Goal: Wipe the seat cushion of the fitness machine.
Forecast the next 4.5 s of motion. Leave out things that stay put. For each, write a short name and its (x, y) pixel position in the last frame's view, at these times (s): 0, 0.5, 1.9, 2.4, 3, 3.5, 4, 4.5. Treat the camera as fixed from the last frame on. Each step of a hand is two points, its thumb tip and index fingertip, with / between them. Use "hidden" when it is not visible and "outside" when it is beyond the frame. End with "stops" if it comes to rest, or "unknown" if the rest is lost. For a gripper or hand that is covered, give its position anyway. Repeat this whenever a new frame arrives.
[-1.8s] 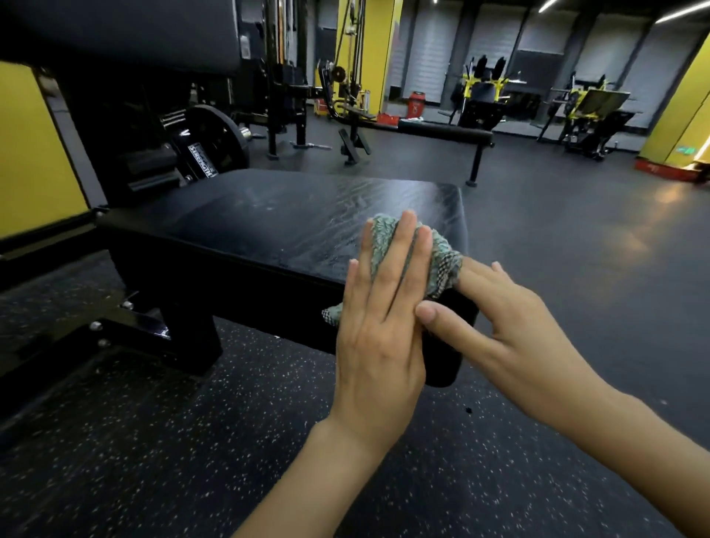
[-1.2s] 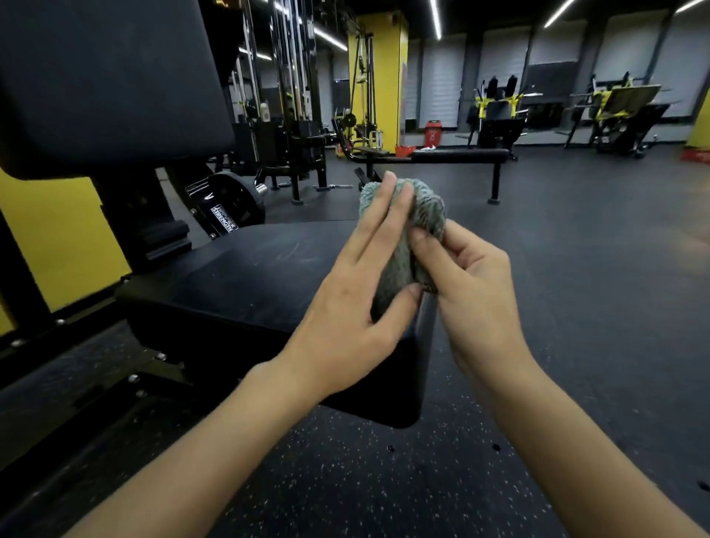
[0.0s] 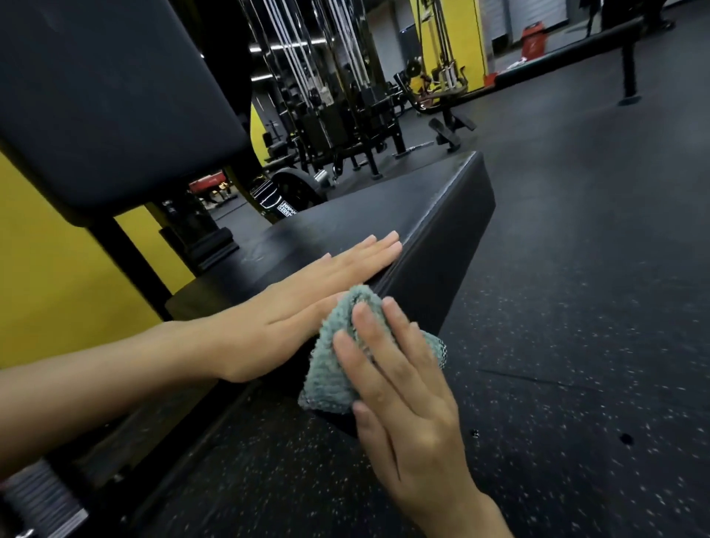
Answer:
teal cleaning cloth: (379, 346) (398, 344) (444, 216) (420, 291) (440, 228) (438, 256) (446, 235) (443, 230)

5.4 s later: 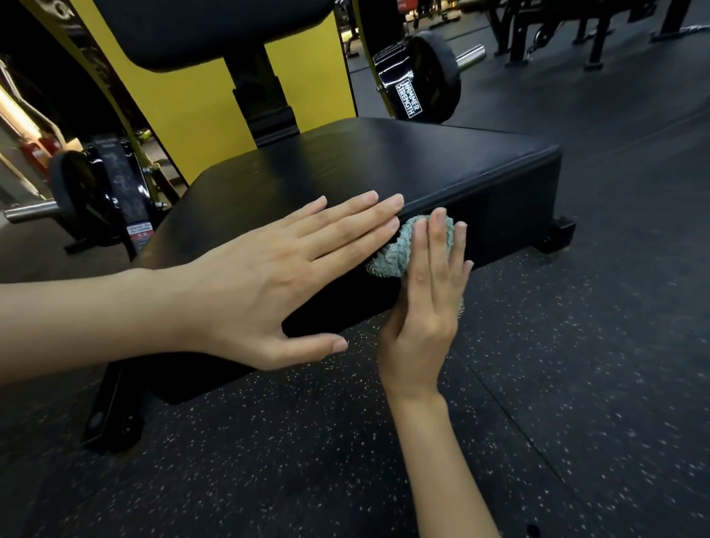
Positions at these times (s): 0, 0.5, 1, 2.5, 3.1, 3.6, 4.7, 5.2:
teal cleaning cloth: (410, 249) (522, 174) (469, 215) (485, 219) (557, 170) (503, 214) (512, 138) (517, 12)
left hand: (351, 333)/(390, 214) (403, 300)/(432, 198) (412, 294)/(438, 194) (409, 291)/(449, 188) (414, 289)/(449, 192) (424, 291)/(457, 191) (431, 272)/(437, 178) (447, 187)/(423, 157)
right hand: (415, 269)/(437, 225) (513, 205)/(544, 165) (469, 242)/(495, 198) (459, 243)/(482, 200) (548, 202)/(575, 160) (471, 249)/(499, 208) (518, 163)/(498, 104) (545, 18)/outside

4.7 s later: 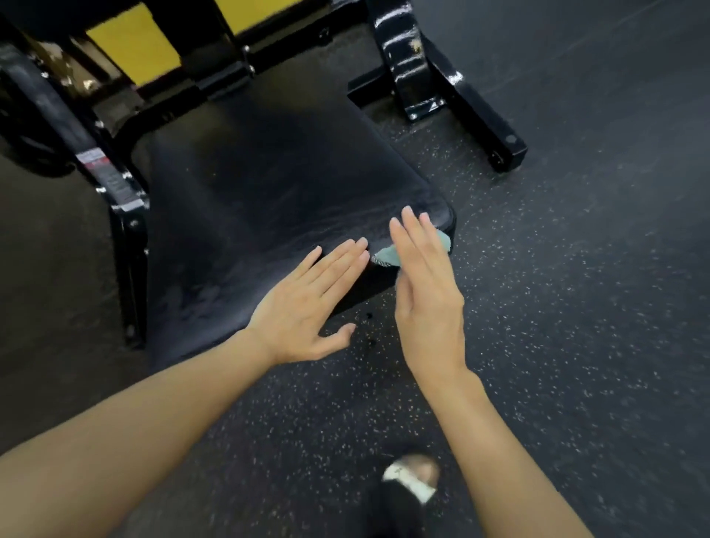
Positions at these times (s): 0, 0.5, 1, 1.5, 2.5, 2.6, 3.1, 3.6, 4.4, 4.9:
teal cleaning cloth: (406, 251) (413, 169) (417, 79) (472, 3) (432, 9) (418, 9) (414, 48) (442, 128) (438, 180) (429, 186)
left hand: (354, 321)/(362, 250) (363, 277)/(354, 226) (402, 127)/(373, 75) (448, 16)/outside (447, 44)/(413, 11) (422, 33)/(401, 22) (416, 60)/(405, 74) (448, 139)/(423, 156) (450, 218)/(429, 202) (456, 221)/(430, 202)
right hand: (408, 267)/(400, 222) (433, 175)/(412, 133) (440, 59)/outside outside (444, 11)/outside (421, 4)/(418, 5) (408, 36)/(380, 57) (434, 124)/(414, 126) (434, 168)/(421, 159) (418, 171)/(424, 170)

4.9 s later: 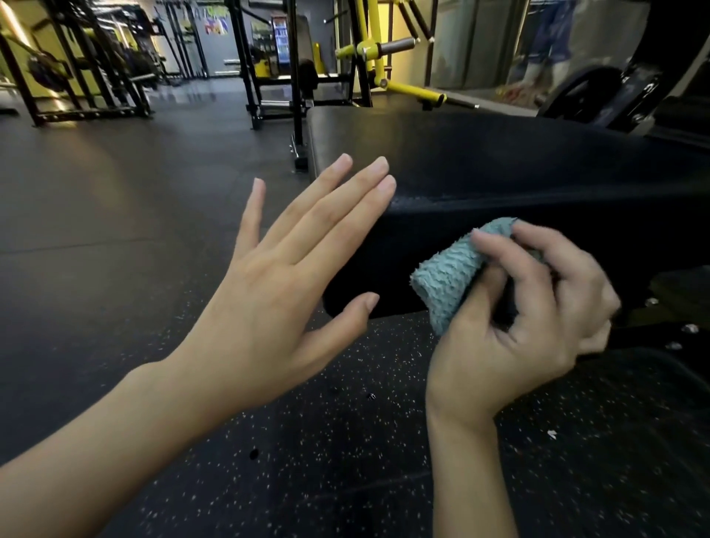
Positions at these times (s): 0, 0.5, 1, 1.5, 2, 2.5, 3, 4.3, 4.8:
teal cleaning cloth: (464, 272) (465, 258) (412, 255) (454, 252) (429, 248) (444, 255) (501, 251) (542, 234) (528, 246)
left hand: (370, 286)/(381, 181) (365, 294)/(384, 180) (373, 279)/(365, 169) (366, 289)/(367, 177) (364, 283)/(368, 174) (369, 281)/(372, 172) (372, 283)/(364, 172) (412, 295)/(428, 185) (413, 295)/(431, 184)
right hand: (496, 246)/(483, 231) (436, 256)/(487, 213) (370, 280)/(389, 217) (424, 253)/(445, 207) (390, 261)/(413, 206) (415, 255)/(430, 206) (475, 254)/(495, 210) (520, 248)/(516, 205) (507, 258)/(534, 206)

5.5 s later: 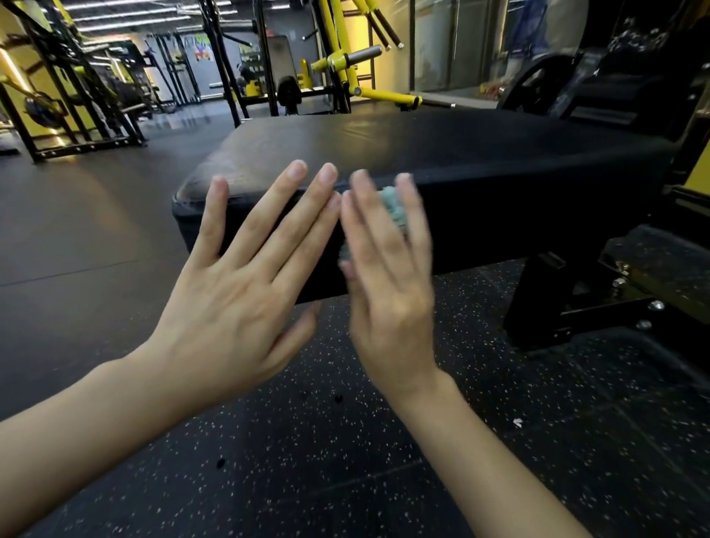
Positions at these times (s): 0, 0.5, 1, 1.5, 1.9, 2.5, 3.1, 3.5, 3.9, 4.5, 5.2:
teal cleaning cloth: (384, 217) (493, 197) (427, 236) (510, 225) (454, 250) (499, 226) (595, 198) (511, 204) (593, 192) (545, 197) (626, 187)
left hand: (312, 286)/(321, 181) (326, 285)/(338, 182) (337, 283)/(353, 180) (353, 282)/(372, 182) (367, 281)/(388, 182) (393, 282)/(417, 183) (419, 277)/(446, 181) (427, 276)/(462, 181) (445, 274)/(483, 181) (464, 268)/(506, 174) (487, 267)/(515, 181)
right hand: (359, 243)/(361, 194) (483, 201)/(504, 153) (422, 250)/(421, 200) (485, 237)/(503, 196) (443, 270)/(442, 225) (473, 243)/(488, 197) (591, 199)/(614, 156) (489, 228)/(496, 178) (593, 201)/(613, 145) (520, 217)/(525, 172) (602, 199)/(630, 156)

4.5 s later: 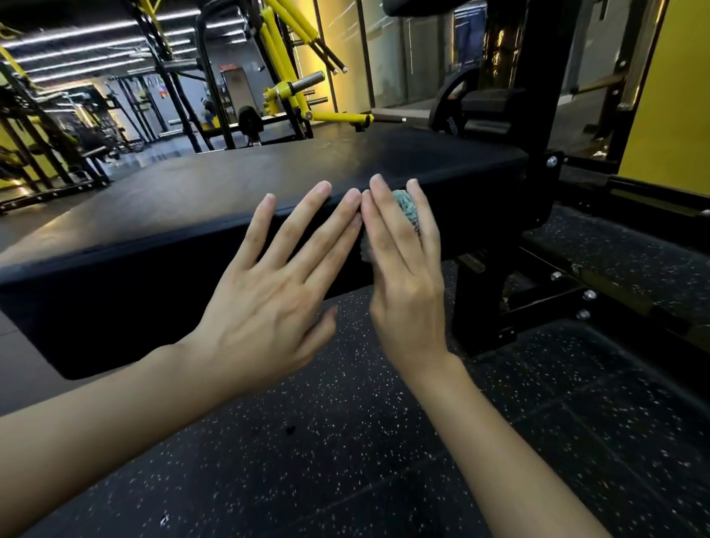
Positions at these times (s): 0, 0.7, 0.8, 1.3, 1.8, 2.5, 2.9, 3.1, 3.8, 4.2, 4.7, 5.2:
teal cleaning cloth: (397, 217) (482, 198) (457, 206) (474, 199) (459, 214) (513, 199) (445, 253) (469, 240) (444, 225) (375, 222) (221, 211) (40, 157)
left hand: (330, 295)/(349, 201) (352, 292)/(366, 206) (351, 292)/(368, 206) (361, 287)/(377, 205) (370, 280)/(390, 198) (386, 277)/(406, 193) (386, 277)/(410, 192) (383, 278)/(408, 194) (341, 287)/(370, 206) (290, 295)/(310, 206) (196, 278)/(193, 183) (26, 184)/(8, 96)
right hand: (379, 238)/(374, 196) (464, 211)/(479, 168) (437, 224)/(449, 177) (473, 211)/(481, 157) (440, 231)/(454, 187) (515, 196)/(534, 160) (435, 268)/(442, 223) (472, 249)/(485, 202) (427, 236)/(439, 195) (354, 239)/(358, 189) (216, 200)/(208, 149) (43, 96)/(24, 108)

